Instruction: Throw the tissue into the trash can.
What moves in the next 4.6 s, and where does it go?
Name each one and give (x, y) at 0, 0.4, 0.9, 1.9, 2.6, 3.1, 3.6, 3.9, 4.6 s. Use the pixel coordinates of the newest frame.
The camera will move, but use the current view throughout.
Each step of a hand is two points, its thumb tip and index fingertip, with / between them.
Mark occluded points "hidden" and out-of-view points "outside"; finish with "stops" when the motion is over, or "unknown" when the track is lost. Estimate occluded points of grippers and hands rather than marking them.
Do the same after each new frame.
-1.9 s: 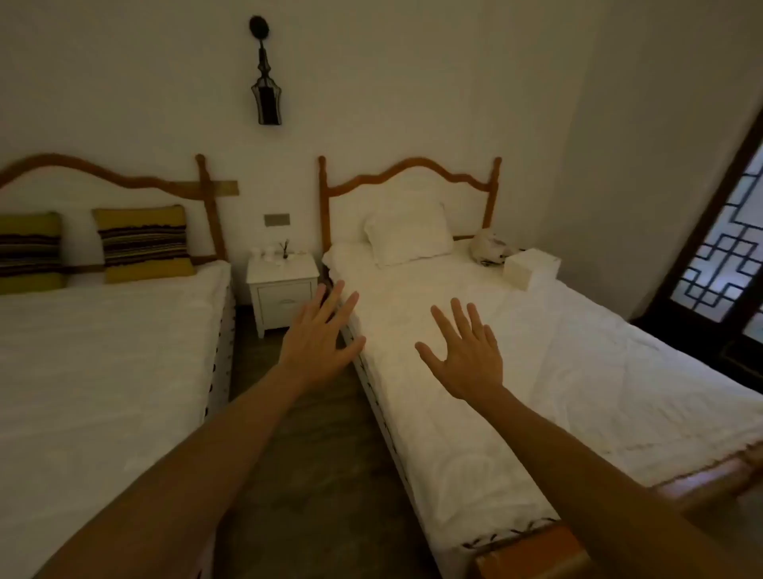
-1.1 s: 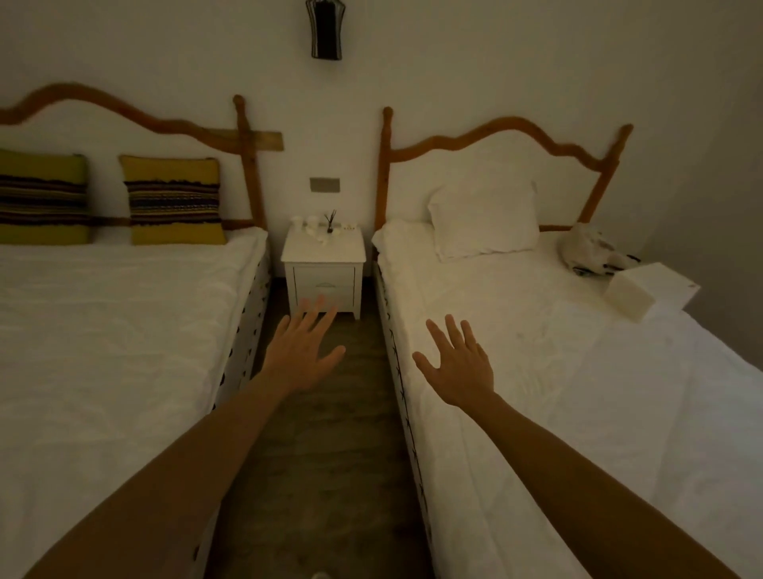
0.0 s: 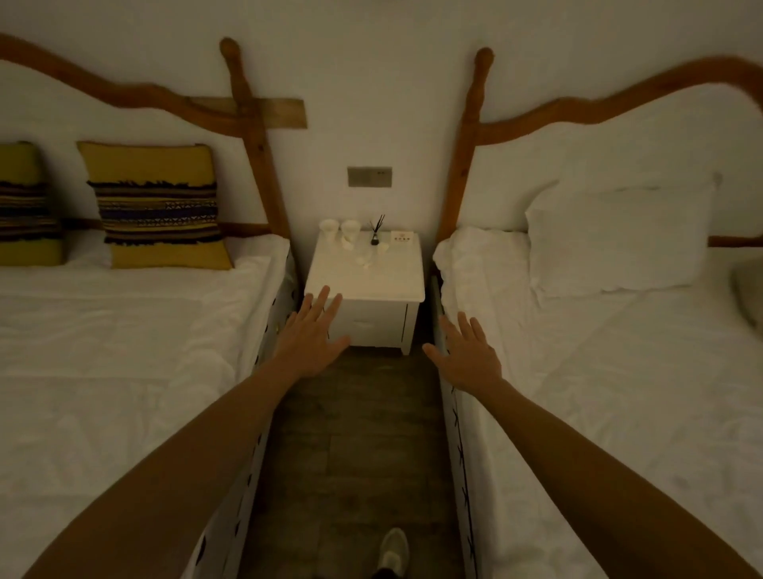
large crumpled white tissue: (364, 261) (364, 261) (364, 261) (362, 256) (368, 231) (428, 225) (507, 298) (511, 413) outside
small crumpled white tissue: (384, 248) (384, 248) (384, 248) (380, 254) (398, 236) (464, 244) (525, 357) (503, 495) outside
left hand: (349, 335)/(337, 292) (346, 266)/(334, 238) (350, 239)/(339, 225) (363, 259)/(354, 249) (369, 238)/(363, 234) (425, 228)/(423, 230) (507, 303)/(493, 297) (509, 421)/(495, 414) outside
right hand: (424, 342)/(444, 313) (406, 275)/(422, 256) (384, 249)/(393, 237) (381, 257)/(378, 251) (396, 238)/(400, 236) (463, 240)/(466, 242) (524, 347)/(525, 359) (506, 484)/(497, 496) outside

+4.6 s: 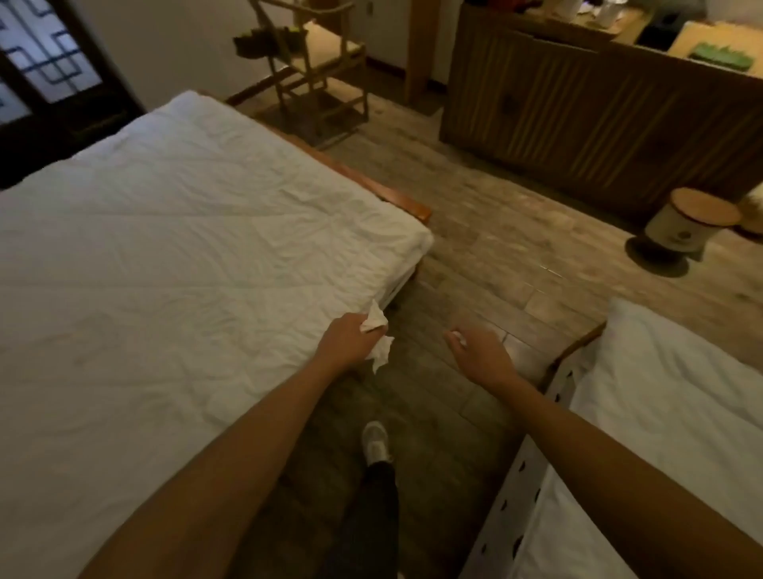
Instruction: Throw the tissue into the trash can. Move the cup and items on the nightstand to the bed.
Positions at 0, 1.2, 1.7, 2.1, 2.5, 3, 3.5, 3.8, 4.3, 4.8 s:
large crumpled white tissue: (378, 334) (663, 144) (736, 113) outside outside (735, 167) (706, 206) (709, 210) hidden hidden
small crumpled white tissue: (459, 339) (744, 155) outside outside outside outside (728, 203) (730, 200) hidden hidden
left hand: (382, 326)/(374, 347) (664, 142)/(654, 148) (740, 110)/(728, 120) (762, 108)/(753, 113) outside (742, 168)/(733, 174) (711, 204)/(704, 208) (706, 207)/(696, 211) (724, 178)/(706, 180) (745, 104)/(736, 93)
right hand: (447, 333)/(446, 341) (724, 166)/(719, 178) outside outside outside (757, 186)/(752, 192) (716, 210)/(715, 214) (713, 208)/(714, 211) (747, 192)/(747, 199) outside

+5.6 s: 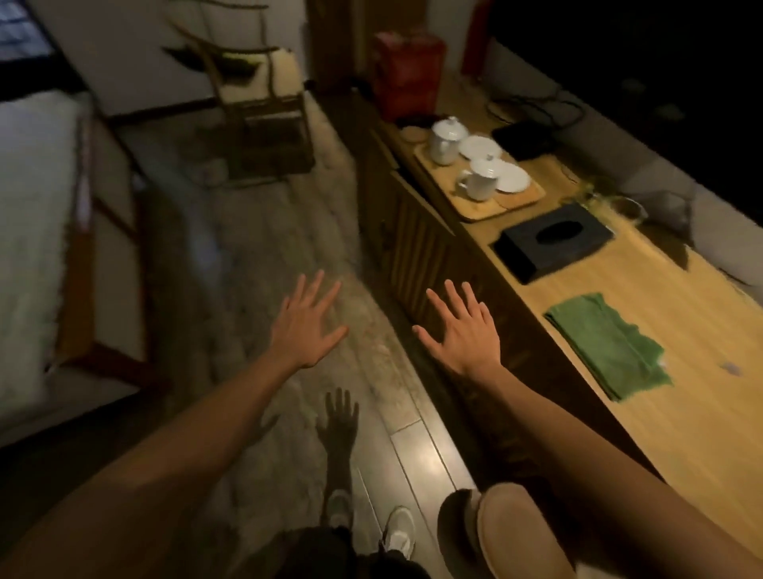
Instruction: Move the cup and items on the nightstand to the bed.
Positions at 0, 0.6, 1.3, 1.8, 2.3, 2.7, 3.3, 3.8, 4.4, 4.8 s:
left hand: (347, 326)/(337, 282) outside outside outside outside unknown
right hand: (417, 323)/(431, 288) (17, 359)/(29, 319) outside outside outside outside unknown

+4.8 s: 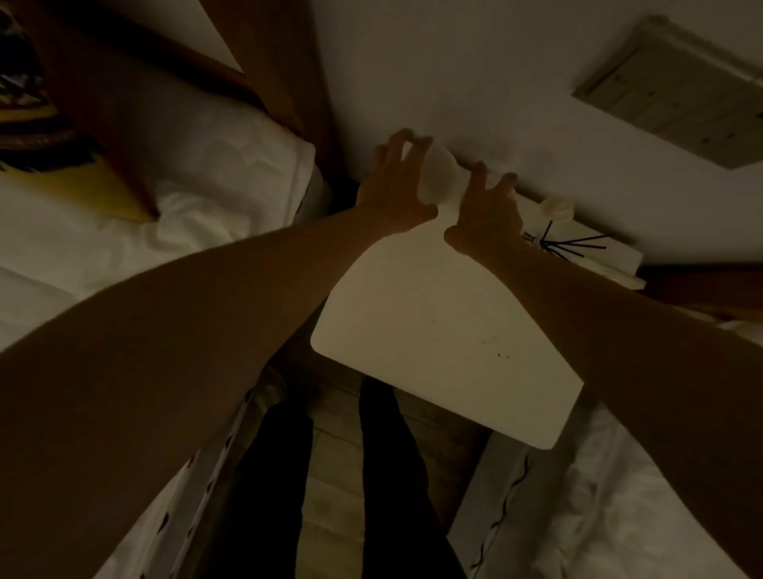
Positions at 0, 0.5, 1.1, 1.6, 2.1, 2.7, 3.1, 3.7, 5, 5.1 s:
white cup: (429, 174) (383, 194) (66, 291) (6, 377) (16, 370) (8, 382) stops
white cup: (486, 205) (435, 207) (132, 238) (44, 323) stops
reed diffuser with white flower: (544, 244) (544, 244) (544, 244) (544, 244) (544, 244) (544, 244) (544, 244) (544, 244) (504, 233) (481, 223)
small white sign card: (612, 272) (612, 272) (612, 272) (612, 272) (612, 272) (612, 272) (612, 272) hidden (569, 260) (552, 247)
left hand: (434, 213)/(426, 140) (402, 227)/(379, 162) (102, 303)/(27, 272) (36, 373)/outside (53, 367)/outside (99, 323)/(8, 288) (282, 285)/(219, 210) (535, 297)/(532, 189) (512, 242)/(510, 217) (490, 234)/(486, 206)
right hand: (449, 234)/(483, 166) (420, 243)/(437, 176) (148, 285)/(104, 212) (76, 348)/(14, 304) (71, 355)/(10, 297) (127, 331)/(109, 240) (291, 279)/(311, 191) (605, 257)/(672, 204) (588, 267)/(580, 252) (574, 253)/(564, 237)

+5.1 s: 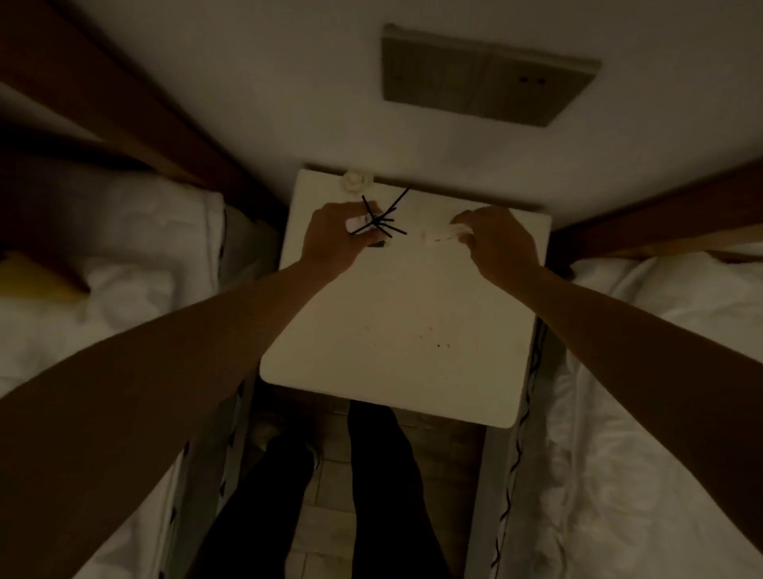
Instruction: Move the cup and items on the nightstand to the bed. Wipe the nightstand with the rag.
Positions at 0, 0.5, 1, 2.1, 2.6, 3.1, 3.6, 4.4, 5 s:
reed diffuser with white flower: (374, 227) (160, 281) outside outside outside outside outside hidden hidden
small white sign card: (448, 233) (240, 231) outside outside outside outside outside hidden hidden
left hand: (383, 235)/(375, 210) (169, 287)/(153, 265) outside outside outside outside outside outside unknown
right hand: (468, 234)/(458, 221) (274, 217)/(265, 208) outside outside outside outside outside outside unknown

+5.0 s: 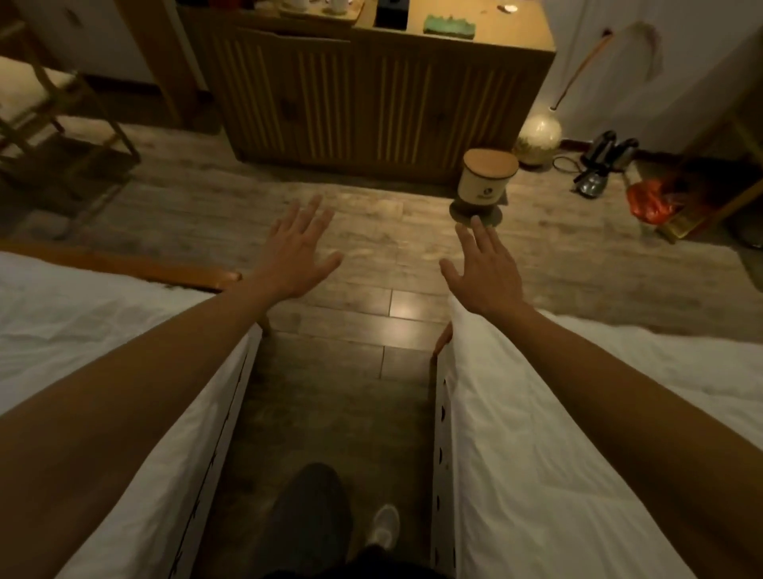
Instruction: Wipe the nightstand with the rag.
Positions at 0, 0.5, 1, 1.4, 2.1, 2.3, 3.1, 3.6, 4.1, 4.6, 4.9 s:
green rag: (449, 26) (449, 26) (449, 26) (449, 26) (449, 22) (449, 27) (412, 18) (357, 59) (333, 128) (318, 194) (283, 256)
left hand: (341, 252)/(328, 205) (352, 99)/(345, 66) (403, 29)/(404, 1) (418, 9)/outside (432, 15)/(434, 15) (434, 25)/(436, 23) (401, 13)/(404, 6) (354, 65)/(350, 67) (350, 142)/(340, 143) (343, 211)/(335, 214) (325, 269)/(314, 273)
right hand: (444, 258)/(463, 224) (419, 110)/(432, 89) (454, 44)/(461, 25) (467, 20)/(472, 9) (466, 34)/(463, 31) (464, 33)/(463, 31) (427, 7)/(424, 8) (366, 35)/(358, 40) (319, 101)/(316, 111) (281, 171)/(283, 183) (240, 231)/(246, 247)

